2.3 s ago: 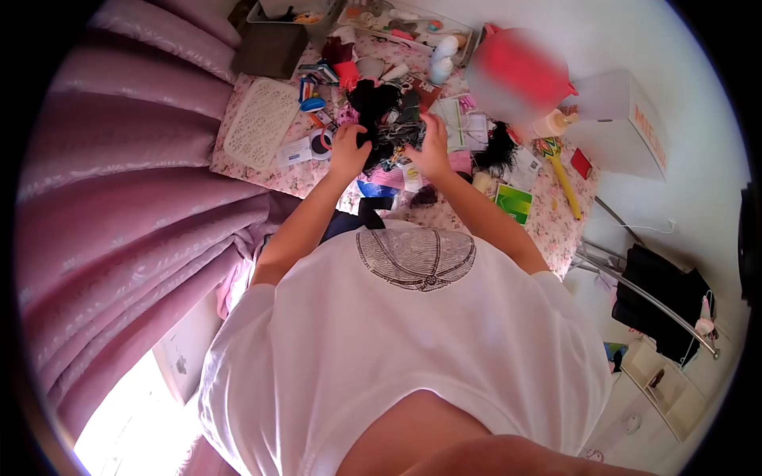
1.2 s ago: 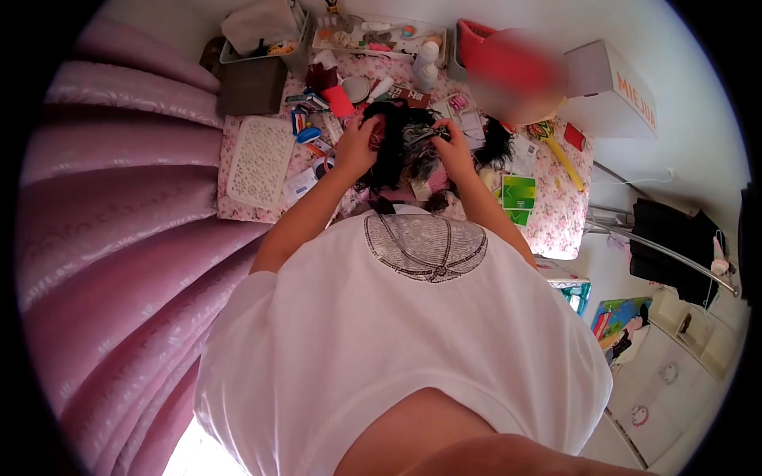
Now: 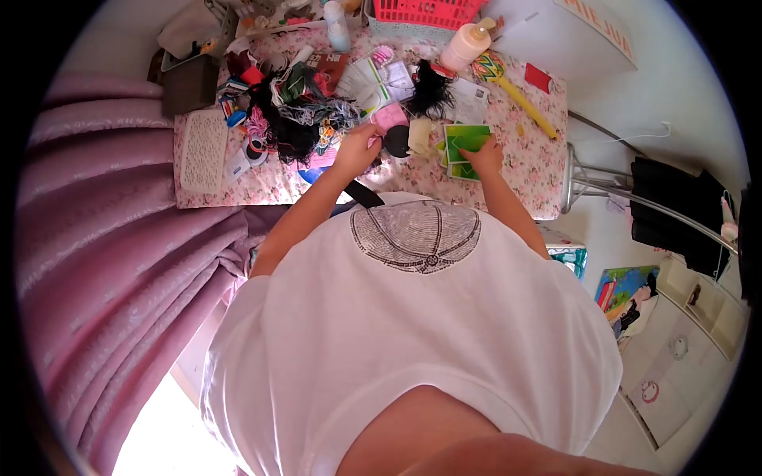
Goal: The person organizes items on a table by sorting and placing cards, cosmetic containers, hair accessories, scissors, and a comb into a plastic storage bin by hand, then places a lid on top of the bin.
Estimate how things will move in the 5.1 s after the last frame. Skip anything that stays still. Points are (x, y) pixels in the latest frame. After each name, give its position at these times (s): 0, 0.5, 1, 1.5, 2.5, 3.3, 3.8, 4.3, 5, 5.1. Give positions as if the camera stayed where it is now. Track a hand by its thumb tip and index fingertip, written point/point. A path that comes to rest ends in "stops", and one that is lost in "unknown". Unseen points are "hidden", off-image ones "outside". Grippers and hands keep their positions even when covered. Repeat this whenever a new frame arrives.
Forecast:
red plastic basket: (426, 10) (426, 10) (426, 10) (426, 10) outside (367, 28) (249, 48) (216, 48) (267, 26) (267, 26)
stack of green cards: (467, 148) (474, 146) (465, 154) (458, 154) (443, 140) stops
left hand: (379, 140)/(382, 132) (385, 135)/(387, 130) (387, 132)/(389, 127) (389, 127)/(392, 123) (370, 14)/(377, 22) (293, 54)/(295, 41) (209, 106)/(216, 93) (195, 95)/(191, 92) (266, 63)/(257, 54) (286, 62)/(285, 54)
right hand: (465, 153)/(493, 136) (485, 149)/(489, 120) (470, 167)/(472, 122) (463, 165)/(464, 125) outside (410, 21)/(395, 25) (296, 54)/(292, 51) (304, 56)/(304, 56) (403, 28)/(405, 37) (399, 22)/(403, 32)

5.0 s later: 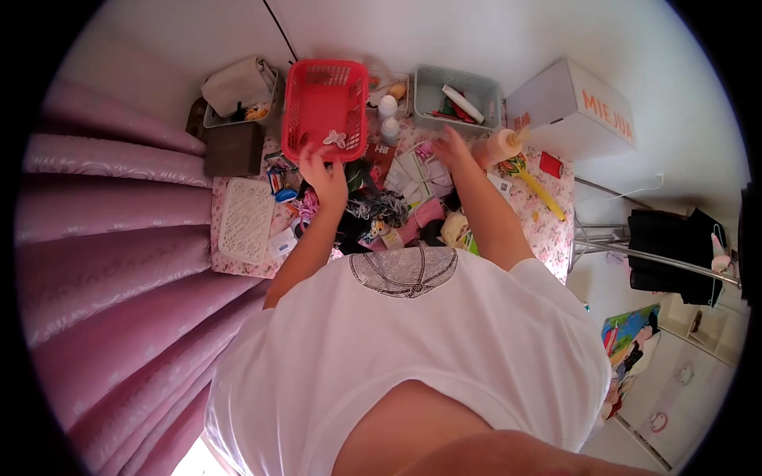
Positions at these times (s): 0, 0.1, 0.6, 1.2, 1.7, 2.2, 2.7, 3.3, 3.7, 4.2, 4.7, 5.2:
gray plastic storage bin: (457, 101) (457, 101) (459, 97) (443, 137) (469, 233) (515, 238) (524, 238) stops
stack of green cards: (470, 243) (470, 243) (470, 243) (470, 243) (470, 243) (470, 243) (470, 243) (470, 243) (494, 245) (494, 244) (480, 238) (490, 242)
white cosmetic tube: (462, 102) (462, 102) (461, 95) (429, 116) (450, 212) (505, 224) (517, 227) (523, 224) (530, 239) (504, 246) stops
small red packet: (461, 113) (461, 113) (461, 105) (432, 119) (449, 210) (504, 222) (516, 226) stops
bunch of red-black cutter and small items: (444, 115) (444, 115) (452, 116) (447, 149) (473, 227) (519, 241) (530, 240) (542, 235) stops
flat black box: hidden hidden hidden (458, 177) (486, 251) (525, 262) (538, 260) (545, 258) stops
left hand: (335, 159)/(328, 149) (355, 163)/(354, 155) (377, 164)/(379, 161) (364, 176)/(371, 169) (438, 235)/(424, 209) (483, 241)/(479, 224) (465, 251)/(478, 243) (472, 251)/(480, 245) (487, 251)/(491, 245) (499, 243)/(496, 232) (472, 235)/(459, 226) (496, 245)/(490, 232)
right hand: (445, 126)/(443, 131) (441, 119)/(441, 126) (455, 123)/(455, 120) (475, 165)/(473, 156) (493, 244)/(485, 227) (534, 239)/(538, 233) (546, 240)/(551, 233) (511, 234)/(531, 223) (522, 254)/(539, 233) (507, 239)/(518, 230) (506, 235)/(517, 225) (504, 234)/(512, 225)

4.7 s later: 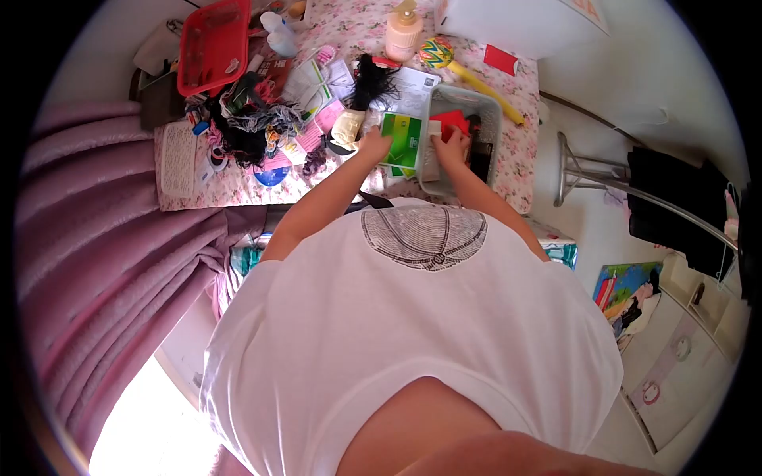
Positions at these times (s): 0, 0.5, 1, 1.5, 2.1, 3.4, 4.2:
stack of green cards: (401, 142) (402, 142) (402, 140) (400, 133) (385, 130) (380, 130) (371, 128)
left hand: (390, 139)/(378, 131) (411, 147)/(407, 133) (400, 141)/(381, 128) (390, 133)/(388, 121) (380, 137)/(382, 131) (362, 134)/(366, 125) (360, 132)/(352, 123)
right hand: (432, 137)/(451, 126) (430, 136)/(446, 127) (430, 136)/(451, 125) (430, 135)/(450, 126) (393, 142)/(389, 119) (403, 129)/(398, 122) (389, 126)/(386, 119)

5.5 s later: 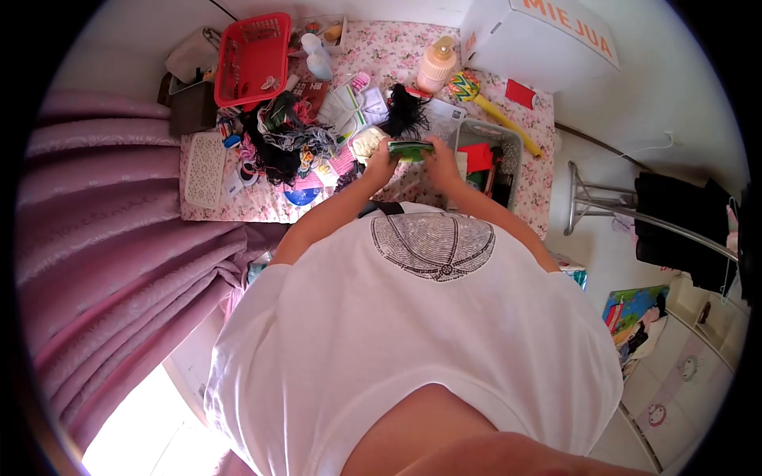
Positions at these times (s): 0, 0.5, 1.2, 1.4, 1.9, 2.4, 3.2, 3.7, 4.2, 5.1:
stack of green cards: (410, 150) (407, 140) (405, 149) (399, 155) (412, 163) (410, 176) (407, 145) (407, 134) (406, 139) (407, 150)
white cosmetic tube: (461, 163) (461, 163) (461, 163) (461, 163) (461, 163) (461, 163) (461, 163) (461, 163) (476, 183) hidden
small red packet: (476, 157) (476, 157) (476, 157) (476, 157) (476, 157) (476, 157) (471, 161) (460, 149) (427, 188) (427, 188)
left hand: (399, 156)/(394, 143) (394, 146)/(418, 149) (416, 162)/(419, 154) (398, 163)/(401, 164) (392, 171)/(400, 162) (393, 178)/(405, 170) (403, 159)/(402, 153) (408, 149)/(409, 144) (406, 153)/(406, 147) (402, 157)/(404, 155)
right hand: (420, 153)/(427, 139) (426, 132)/(425, 119) (399, 138)/(418, 115) (412, 155)/(413, 128) (423, 166)/(425, 155) (425, 182)/(420, 170) (478, 167)/(477, 150) (463, 151)/(472, 138) (453, 177)/(467, 160) (452, 147)/(454, 141)

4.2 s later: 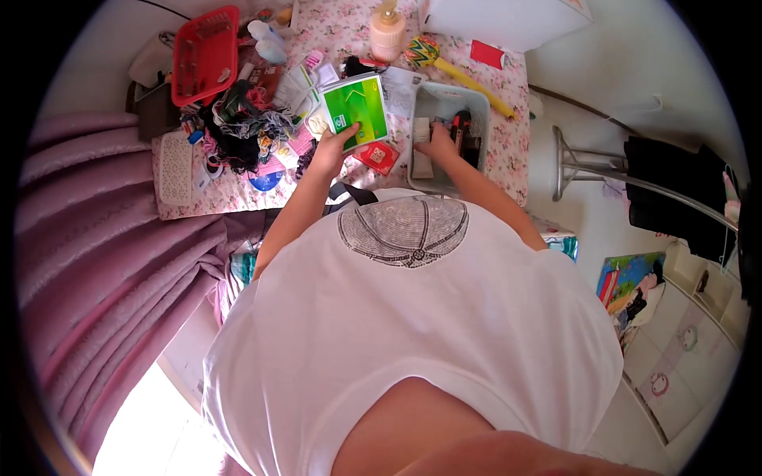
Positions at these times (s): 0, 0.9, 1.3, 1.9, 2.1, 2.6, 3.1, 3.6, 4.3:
stack of green cards: (355, 111) (360, 121) (369, 129) (368, 130) (369, 130) (370, 132) (369, 132) (369, 132) (333, 104)
white cosmetic tube: (421, 146) hidden hidden hidden hidden hidden hidden hidden (367, 134)
bunch of red-black cutter and small items: (458, 131) (458, 131) (451, 124) (428, 128) (422, 135) (423, 139) (421, 140) (420, 144) (427, 97)
left hand: (355, 125)/(357, 118) (353, 129)/(358, 127) (365, 137)/(366, 136) (364, 139)/(364, 137) (364, 140)/(365, 137) (365, 141)/(366, 138) (365, 141)/(366, 139) (364, 141)/(365, 138) (332, 115)/(337, 112)
right hand: (416, 145)/(431, 127) (407, 113)/(411, 107) (437, 141)/(458, 119) (422, 152)/(448, 120) (415, 157)/(436, 124) (417, 159)/(439, 137) (424, 160)/(431, 131) (424, 165)/(430, 142) (417, 95)/(429, 85)

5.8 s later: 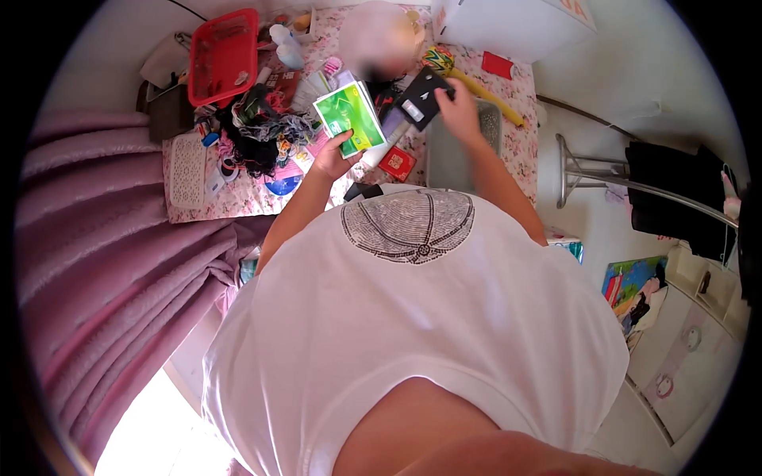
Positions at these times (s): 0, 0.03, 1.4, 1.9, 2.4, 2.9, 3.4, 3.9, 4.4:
stack of green cards: (350, 119) (350, 120) (470, 137) (462, 127) stops
flat black box: (423, 98) (414, 103) (383, 119) (383, 119) (385, 115) (360, 104) (441, 125) (454, 166) (449, 164)
left hand: (349, 132)/(354, 126) (349, 133)/(354, 127) (436, 136)/(441, 115) (431, 139)/(439, 118) (388, 148)/(396, 130) (355, 117)/(363, 98) (407, 122)/(412, 106) (437, 156)/(443, 151) (396, 133)/(402, 130)
right hand: (437, 90)/(446, 83) (427, 95)/(434, 88) (462, 142)/(461, 142) (459, 139)/(457, 135) (449, 128)/(450, 123) (416, 129)/(418, 118) (455, 135)/(457, 130) (458, 167)/(454, 162) (449, 162)/(445, 153)

